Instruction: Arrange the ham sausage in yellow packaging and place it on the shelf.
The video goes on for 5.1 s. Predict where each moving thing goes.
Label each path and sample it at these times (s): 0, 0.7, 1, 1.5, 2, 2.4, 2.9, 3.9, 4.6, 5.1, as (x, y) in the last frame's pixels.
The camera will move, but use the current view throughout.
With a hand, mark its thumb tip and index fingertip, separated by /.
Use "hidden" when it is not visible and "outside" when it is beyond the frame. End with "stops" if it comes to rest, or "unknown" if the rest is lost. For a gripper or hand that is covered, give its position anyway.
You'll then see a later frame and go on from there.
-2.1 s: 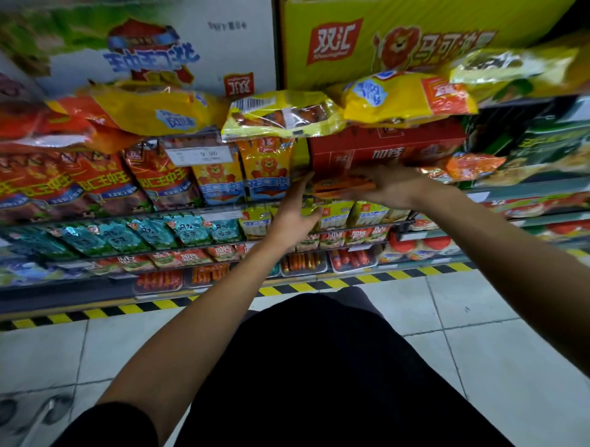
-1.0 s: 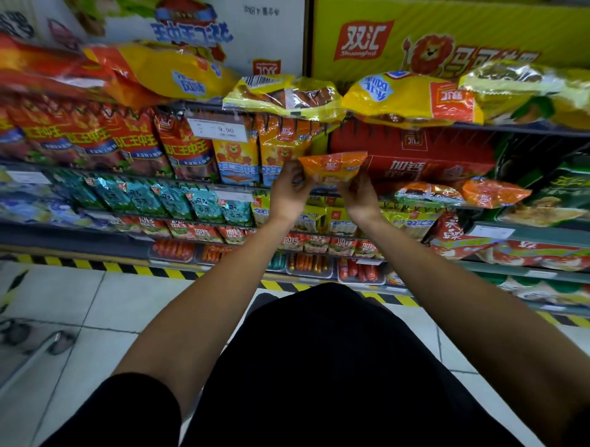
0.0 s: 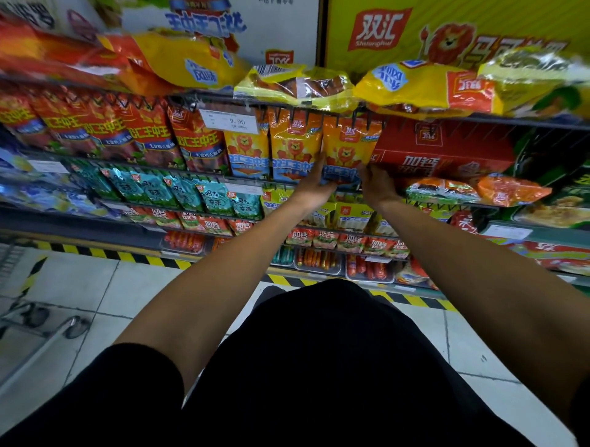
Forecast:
orange and blue lion sausage pack: (348, 150) (347, 152) (346, 164) stops
orange and blue lion sausage pack: (442, 190) (442, 190) (442, 190) (442, 190) (442, 190) (437, 183) (398, 192) (404, 203) (423, 190) (418, 172)
left hand: (335, 183)/(322, 151) (331, 191)/(321, 152) (325, 203)/(333, 164) (352, 217)/(367, 179) (419, 208)/(416, 172) (421, 195)/(406, 173) (372, 198)/(357, 195) (382, 222)/(377, 181) (402, 206)/(396, 184) (396, 185)/(383, 169)
right hand: (361, 164)/(360, 171) (361, 165)/(357, 176) (356, 187)/(373, 160) (404, 220)/(412, 203) (454, 219)/(472, 197) (440, 213)/(454, 195) (414, 219)/(431, 195) (409, 205)/(417, 189) (419, 210)/(425, 204) (410, 182)/(418, 175)

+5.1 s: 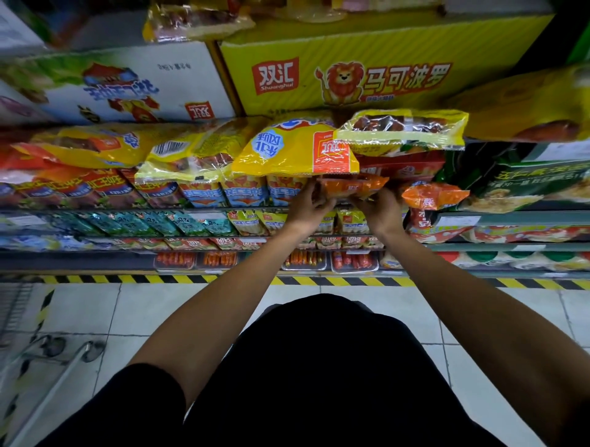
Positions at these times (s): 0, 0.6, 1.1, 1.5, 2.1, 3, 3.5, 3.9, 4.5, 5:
orange and blue lion sausage pack: (352, 188) (343, 184) (343, 186) (339, 185) (345, 179) stops
orange and blue lion sausage pack: (433, 195) (433, 195) (433, 195) (433, 195) (433, 195) (433, 195) (432, 195) (430, 180) (421, 176) (422, 174)
left hand: (334, 202)/(324, 187) (331, 209)/(315, 180) (326, 216)/(317, 182) (323, 216)/(314, 182) (320, 219)/(322, 182) (388, 240)/(386, 202) (411, 210)/(400, 181) (420, 193)/(397, 178) (398, 188)/(381, 171) (395, 202)/(379, 174)
right hand: (349, 197)/(359, 187) (353, 182)/(356, 189) (358, 190)/(357, 196) (354, 198)/(355, 189) (354, 215)/(356, 182) (437, 241)/(460, 214) (428, 216)/(431, 201) (430, 193)/(432, 190) (417, 182)/(423, 173) (426, 183)/(420, 186)

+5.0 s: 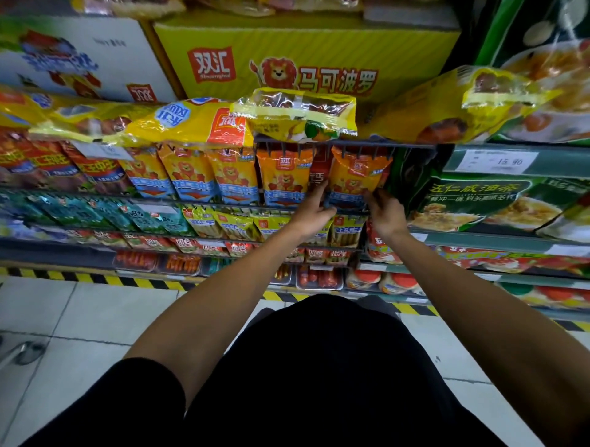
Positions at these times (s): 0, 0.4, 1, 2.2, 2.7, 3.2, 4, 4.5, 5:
orange and blue lion sausage pack: (356, 178) (350, 178) (367, 183) stops
yellow chicken sausage bag: (454, 108) (454, 108) (454, 108) (454, 108) (454, 108) (454, 112) (484, 39) (480, 107) (558, 93)
left hand: (336, 208)/(325, 180) (337, 215)/(323, 190) (327, 233)/(326, 204) (344, 227)/(356, 183) (410, 189)/(423, 119) (436, 139)/(426, 64) outside/(565, 17) (571, 59)/(491, 34) (524, 151)/(504, 144)
right hand: (368, 192)/(365, 195) (368, 190)/(362, 191) (363, 244)/(374, 213) (445, 219)/(453, 180) (467, 156)/(503, 125) (463, 145)/(489, 98) (526, 125)/(522, 90) outside/(559, 124) outside

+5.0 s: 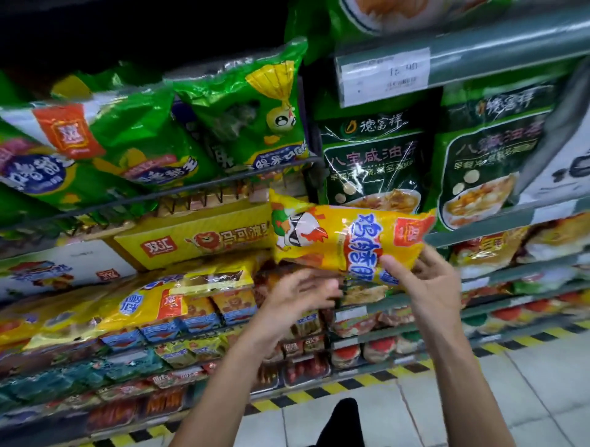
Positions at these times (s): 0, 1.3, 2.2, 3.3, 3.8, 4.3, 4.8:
yellow chicken sausage bag: (350, 240) (314, 234) (283, 224) (283, 215) (282, 217) (278, 210) (278, 210)
left hand: (335, 284)/(336, 272) (306, 249)/(292, 223) (278, 244)/(254, 223) (287, 250)/(257, 222) (281, 246)/(254, 221) (292, 277)/(285, 244) (234, 328)/(214, 297)
right hand: (384, 261)/(390, 242) (328, 257)/(330, 239) (298, 235)/(301, 219) (294, 246)/(313, 214) (302, 238)/(315, 209) (291, 269)/(293, 239) (262, 301)/(262, 261)

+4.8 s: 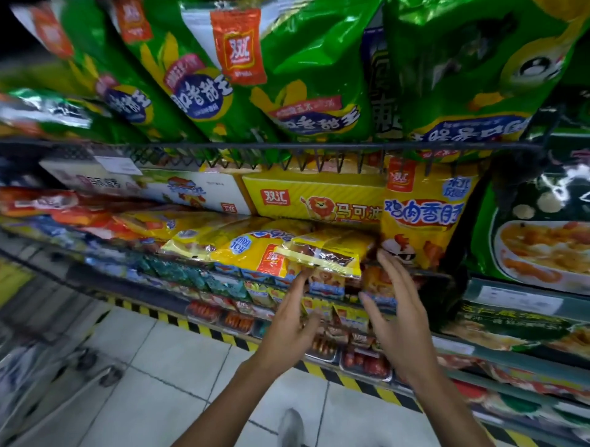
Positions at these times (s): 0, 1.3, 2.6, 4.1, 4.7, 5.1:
yellow chicken sausage bag: (327, 251) (362, 226) (356, 292) (354, 226) (344, 202) (343, 201)
left hand: (321, 306)/(313, 268) (329, 267)/(311, 213) (342, 292)/(335, 252) (333, 234)/(310, 202) (332, 240)/(309, 203) (335, 235)/(310, 195)
right hand: (361, 295)/(378, 252) (367, 242)/(378, 255) (412, 339)/(439, 305) (357, 242)/(377, 227) (350, 251)/(375, 219) (349, 236)/(376, 213)

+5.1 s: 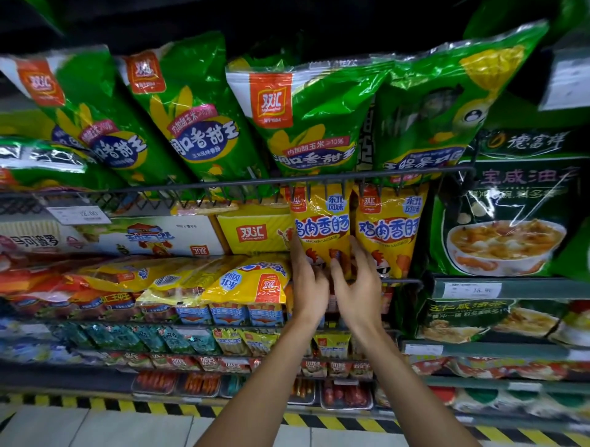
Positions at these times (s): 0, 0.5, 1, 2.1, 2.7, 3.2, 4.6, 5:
yellow chicken sausage bag: (246, 282) (246, 282) (246, 282) (250, 281) (258, 274) (286, 290) (274, 245) (270, 236)
left hand: (319, 260)/(294, 225) (330, 270)/(319, 230) (352, 262)/(339, 225) (237, 326)/(231, 302) (243, 326)/(229, 288) (247, 294)/(261, 271) (261, 272)/(248, 241) (254, 254)/(239, 229)
right hand: (334, 258)/(353, 235) (354, 257)/(373, 228) (363, 253)/(381, 216) (270, 300)/(272, 258) (270, 283)/(273, 261) (323, 269)/(321, 259) (284, 273)/(299, 243) (274, 256)/(303, 227)

